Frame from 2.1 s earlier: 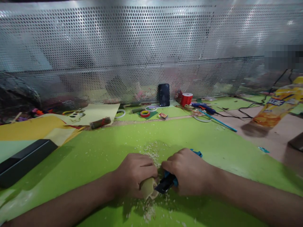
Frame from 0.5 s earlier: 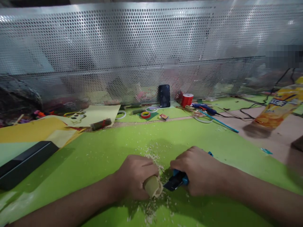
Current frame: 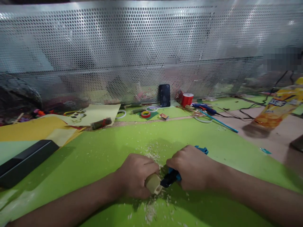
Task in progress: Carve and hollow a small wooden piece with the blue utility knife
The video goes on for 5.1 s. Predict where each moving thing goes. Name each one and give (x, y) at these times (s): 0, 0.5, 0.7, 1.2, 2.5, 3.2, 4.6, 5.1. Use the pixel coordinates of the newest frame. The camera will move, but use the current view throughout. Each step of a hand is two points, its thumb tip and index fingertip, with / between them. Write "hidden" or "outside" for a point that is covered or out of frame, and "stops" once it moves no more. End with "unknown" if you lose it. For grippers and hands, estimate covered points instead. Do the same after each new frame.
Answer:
right hand: (182, 178)/(179, 176) (175, 176)/(172, 173) (178, 175)/(173, 173) (175, 186)/(169, 167) (170, 105)/(173, 104) (177, 183)/(172, 160) (168, 193)/(176, 173) (165, 193)/(175, 173)

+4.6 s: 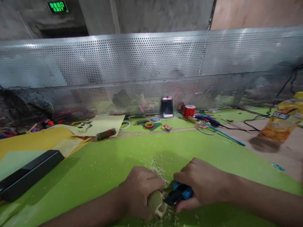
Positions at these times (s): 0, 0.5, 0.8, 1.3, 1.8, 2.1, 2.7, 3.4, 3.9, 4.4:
hollow wooden tube piece: (157, 202) (155, 201) (157, 197) (158, 186) (158, 188) (158, 191) (158, 194) (160, 200) (157, 195) (158, 196)
blue utility knife: (183, 192) (181, 192) (183, 190) (183, 181) (184, 183) (184, 185) (184, 187) (185, 191) (185, 188) (182, 188)
left hand: (161, 200)/(159, 198) (163, 199)/(158, 198) (163, 194)/(161, 192) (160, 183)/(164, 180) (159, 186)/(161, 184) (160, 186)/(161, 185) (162, 193)/(162, 188) (164, 198)/(163, 194) (160, 195)/(161, 191) (163, 195)/(162, 192)
right hand: (175, 214)/(183, 191) (172, 213)/(182, 190) (174, 209)/(184, 187) (173, 193)/(184, 179) (175, 197)/(185, 182) (176, 201)/(186, 183) (177, 207)/(186, 185) (179, 212)/(186, 189) (178, 206)/(184, 187) (175, 206)/(183, 187)

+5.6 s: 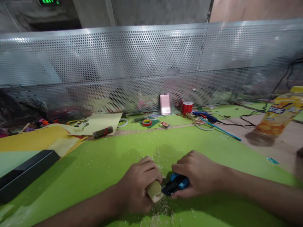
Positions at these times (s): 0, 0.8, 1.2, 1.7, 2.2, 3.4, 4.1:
blue utility knife: (179, 182) (178, 185) (182, 174) stops
left hand: (156, 192)/(158, 188) (164, 196)/(171, 184) (166, 192)/(169, 185) (167, 194)/(170, 187) (169, 196)/(171, 187) (167, 192)/(171, 186) (167, 193)/(170, 186)
right hand: (171, 199)/(180, 180) (170, 208)/(179, 187) (168, 128)/(172, 131) (172, 114)/(174, 113) (173, 113)/(175, 113) (169, 104)/(171, 103) (169, 105)/(172, 105)

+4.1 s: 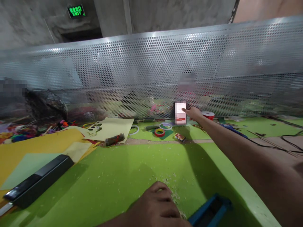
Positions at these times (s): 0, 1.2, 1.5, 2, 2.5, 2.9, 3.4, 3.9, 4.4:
blue utility knife: (210, 213) (210, 213) (202, 218) (207, 225) (205, 224) (201, 225) (196, 221) outside outside
left hand: outside/(191, 226) outside outside/(191, 223) outside outside/(179, 219) outside/(182, 218) outside/(182, 219) outside outside
right hand: (184, 113)/(187, 113) (198, 208)/(184, 180) outside/(201, 218) outside/(204, 226) outside outside/(203, 225) outside/(199, 223) outside outside/(199, 225)

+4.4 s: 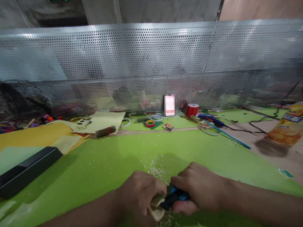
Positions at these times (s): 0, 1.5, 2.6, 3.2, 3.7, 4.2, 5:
hollow wooden tube piece: (157, 206) (155, 206) (155, 200) (154, 204) (153, 211) (153, 200) (154, 209)
left hand: (168, 207)/(165, 196) (168, 209)/(163, 193) (164, 204)/(163, 188) (168, 210)/(164, 194) (164, 210)/(164, 199) (163, 201)/(161, 192) (169, 215)/(164, 195)
right hand: (171, 214)/(181, 194) (175, 215)/(185, 199) (167, 207)/(183, 196) (174, 212)/(185, 195) (170, 219)/(184, 197) (166, 206)/(182, 196) (173, 215)/(183, 195)

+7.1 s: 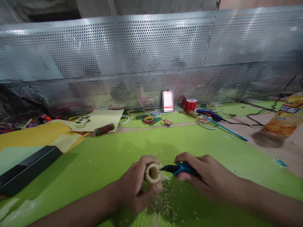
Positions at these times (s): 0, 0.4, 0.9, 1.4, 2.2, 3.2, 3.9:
hollow wooden tube piece: (153, 173) (153, 176) (152, 184) (152, 188) (153, 185) (153, 184) (150, 184)
blue utility knife: (184, 170) (183, 173) (182, 180) (181, 186) (181, 184) (184, 182) (179, 183)
left hand: (159, 188)/(159, 166) (158, 189)/(160, 170) (157, 194)/(158, 174) (161, 204)/(158, 181) (162, 198)/(158, 174) (162, 195)/(158, 173) (159, 201)/(156, 175)
right hand: (178, 173)/(176, 168) (179, 179)/(184, 179) (180, 184)/(188, 188) (183, 189)/(186, 193) (173, 188)/(183, 188) (177, 186)/(186, 187) (174, 188)/(182, 188)

